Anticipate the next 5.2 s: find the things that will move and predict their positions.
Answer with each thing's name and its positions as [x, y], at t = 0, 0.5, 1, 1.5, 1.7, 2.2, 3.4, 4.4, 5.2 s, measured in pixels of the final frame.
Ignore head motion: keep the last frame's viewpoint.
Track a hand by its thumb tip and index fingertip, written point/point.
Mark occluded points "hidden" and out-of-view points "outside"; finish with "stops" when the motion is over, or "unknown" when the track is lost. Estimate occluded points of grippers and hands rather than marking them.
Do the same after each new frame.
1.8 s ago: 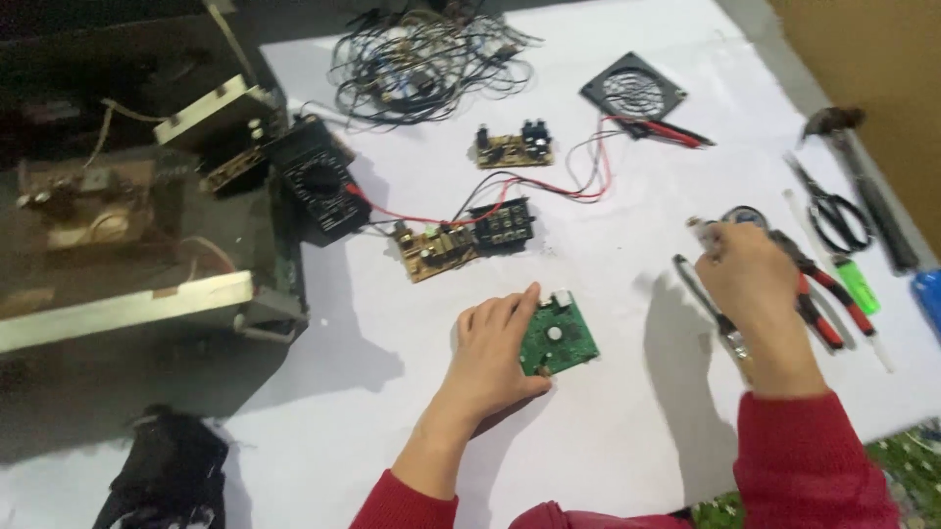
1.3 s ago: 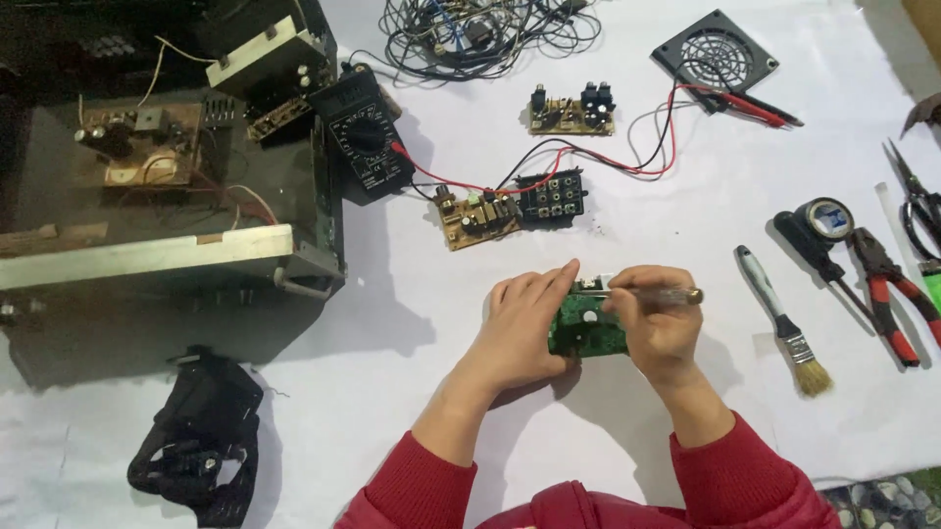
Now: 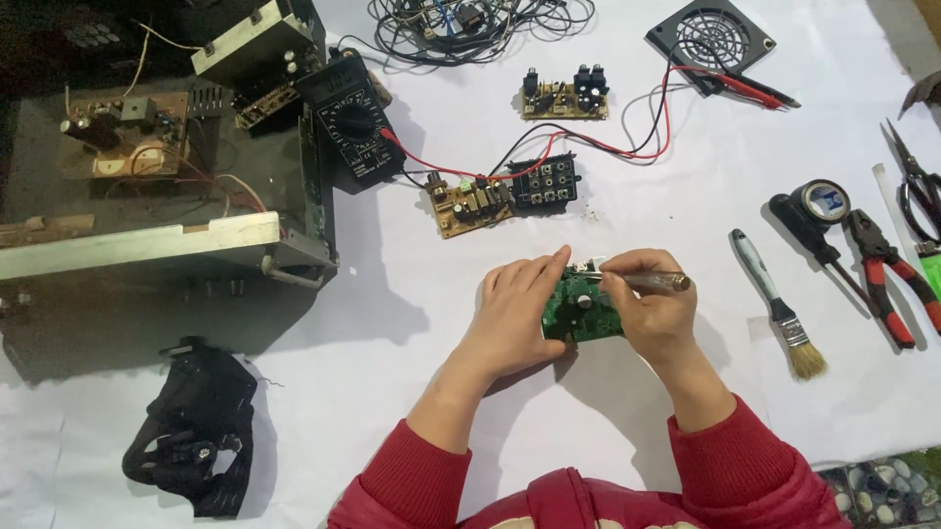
clear-handled tester screwdriver: [637, 278] [627, 281] [641, 272] [649, 270] [651, 272] [644, 270] [676, 269] [675, 272] [667, 272]
left hand: [560, 350]/[567, 249] [560, 350]/[567, 250] [559, 347]/[569, 250] [561, 347]/[568, 251] [561, 346]/[569, 252] [565, 351]/[557, 300] [567, 350]/[552, 322] stops
right hand: [607, 272]/[615, 267] [593, 276]/[597, 270] [609, 266]/[617, 261] [615, 263]/[624, 261] [618, 264]/[627, 265] [607, 267]/[622, 267] [645, 255]/[659, 256] [648, 260]/[655, 263] [642, 266]/[647, 264]

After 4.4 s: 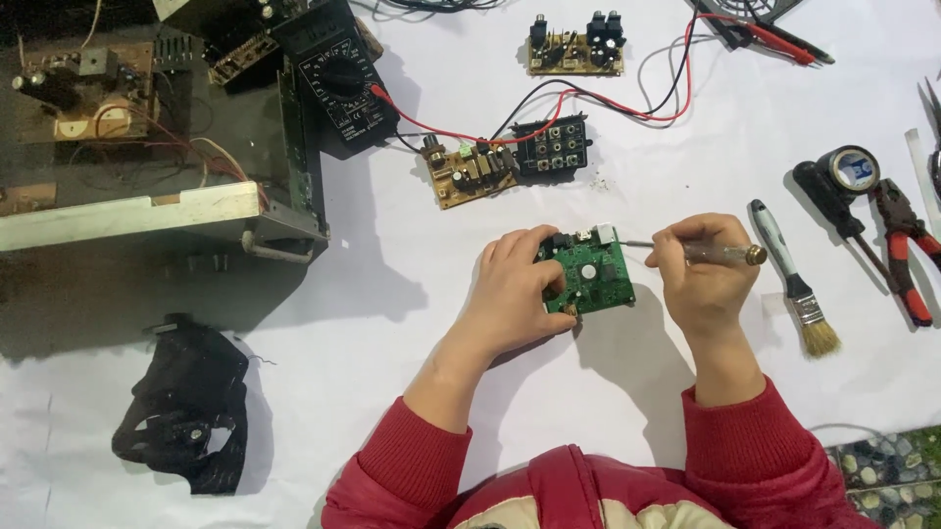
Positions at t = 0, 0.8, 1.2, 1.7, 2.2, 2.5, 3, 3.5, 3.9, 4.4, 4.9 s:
clear-handled tester screwdriver: [695, 250] [686, 250] [703, 233] [692, 254] [662, 256] [667, 254] [652, 260] [647, 269] [639, 274] [648, 267] [638, 273]
left hand: [572, 324]/[556, 295] [575, 323]/[558, 294] [570, 325]/[557, 295] [573, 323]/[563, 267] [567, 324]/[564, 255] [570, 321]/[564, 254] [574, 317]/[565, 245] [565, 319]/[554, 267] stops
right hand: [662, 234]/[669, 237] [655, 240]/[661, 239] [675, 226]/[695, 222] [655, 241]/[664, 243] [626, 248]/[634, 248] [633, 242]/[643, 244] [615, 250]/[626, 249] [601, 254]/[628, 255] [596, 261]/[618, 266] [611, 254]/[629, 260] [604, 261]/[622, 266]

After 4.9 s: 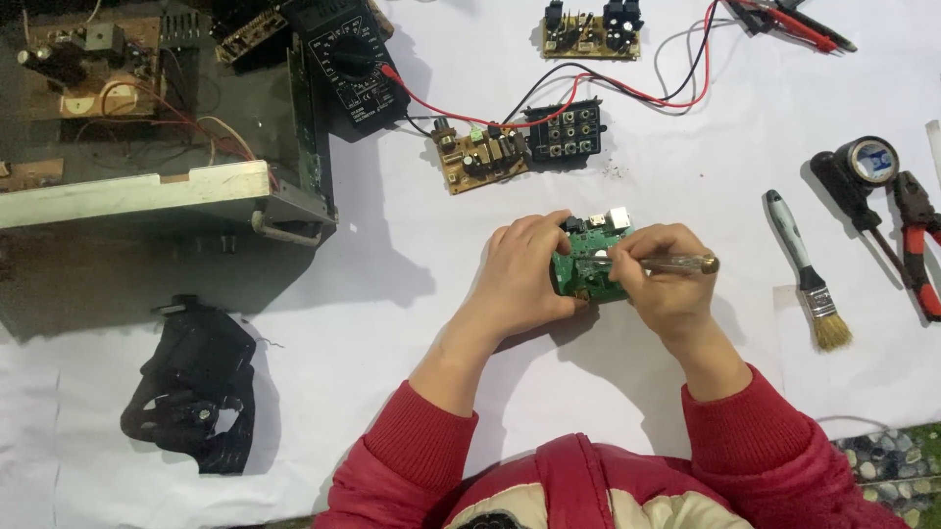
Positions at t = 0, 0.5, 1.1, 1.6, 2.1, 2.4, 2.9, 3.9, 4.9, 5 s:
clear-handled tester screwdriver: [650, 262] [657, 259] [654, 260] [677, 257] [671, 247] [684, 242] [679, 243] [675, 247] [688, 242] [690, 242]
right hand: [615, 249]/[634, 254] [622, 245]/[642, 253] [620, 244]/[638, 252] [637, 239]/[658, 251] [633, 240]/[652, 238] [646, 237]/[668, 234] [644, 239]/[664, 239] [640, 243]/[659, 242] [655, 235]/[674, 237] [655, 235]/[677, 237]

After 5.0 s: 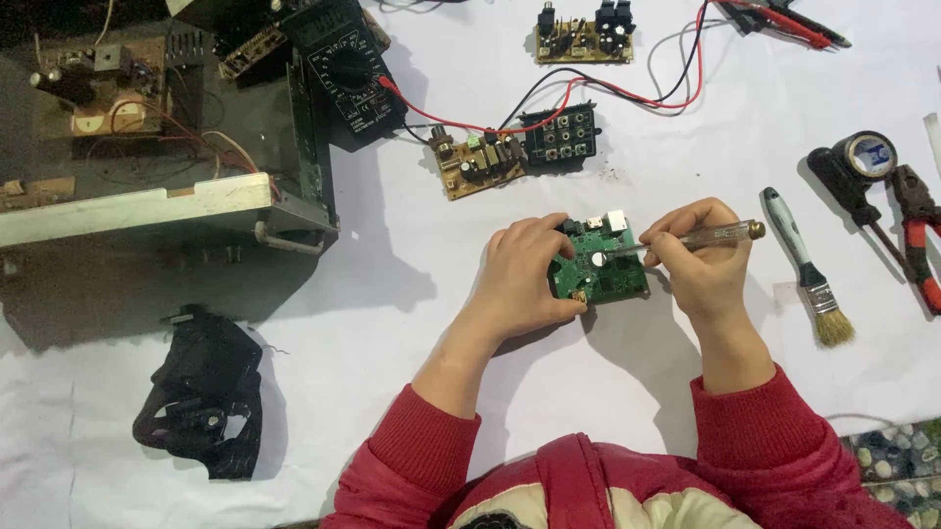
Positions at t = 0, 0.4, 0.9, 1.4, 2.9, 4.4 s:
clear-handled tester screwdriver: [687, 241] [688, 239] [682, 238] [681, 238] [668, 242] [647, 251]
left hand: [585, 310]/[569, 258] [586, 312]/[570, 258] [585, 312]/[574, 252] [585, 311]/[575, 248] [578, 312]/[579, 223] [573, 310]/[578, 224]
right hand: [652, 235]/[673, 237] [658, 233]/[675, 236] [655, 234]/[671, 235] [650, 231]/[667, 233] [630, 238]/[650, 240] [604, 240]/[622, 242]

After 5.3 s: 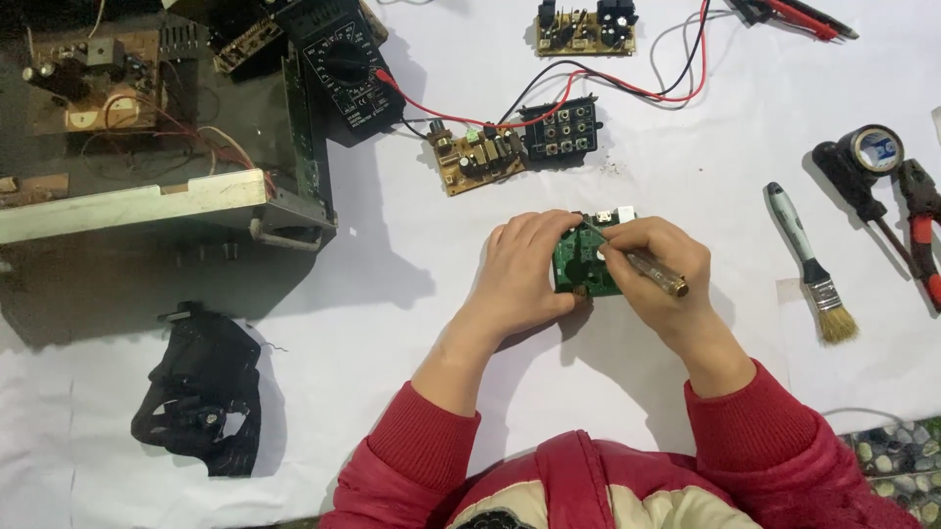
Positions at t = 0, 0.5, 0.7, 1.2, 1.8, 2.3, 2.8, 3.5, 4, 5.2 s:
left hand: [570, 300]/[577, 218] [568, 305]/[578, 200] stops

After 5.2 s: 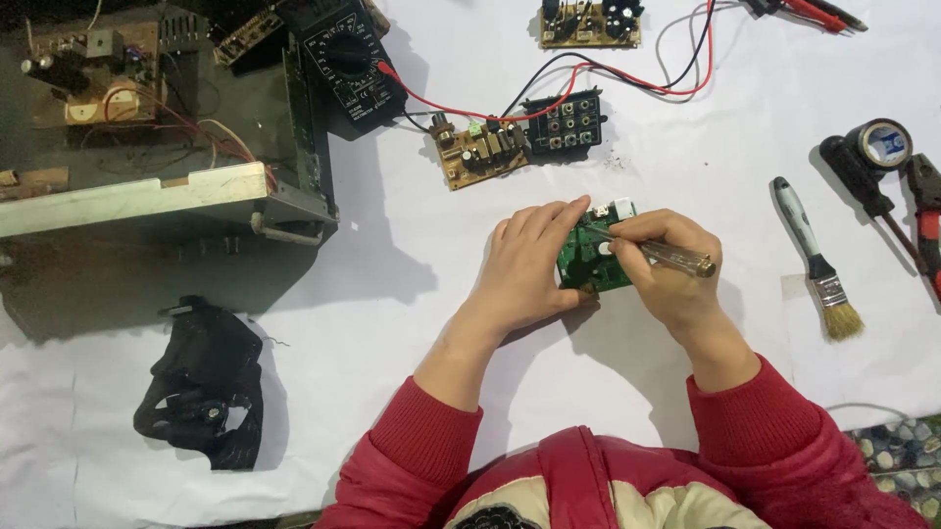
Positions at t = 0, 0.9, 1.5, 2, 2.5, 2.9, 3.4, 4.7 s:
clear-handled tester screwdriver: [651, 248] [661, 245] [632, 258] [631, 260] [632, 260] [632, 261] [632, 261] [640, 257]
left hand: [582, 299]/[586, 200] [584, 300]/[584, 191] [574, 288]/[580, 182] [569, 284]/[580, 185] stops
right hand: [619, 235]/[621, 235] [631, 228]/[625, 230] [599, 244]/[599, 244] [595, 248]/[597, 248] [594, 250]/[598, 249] [593, 250]/[597, 251] [592, 251]/[598, 253] [604, 253]/[606, 250]

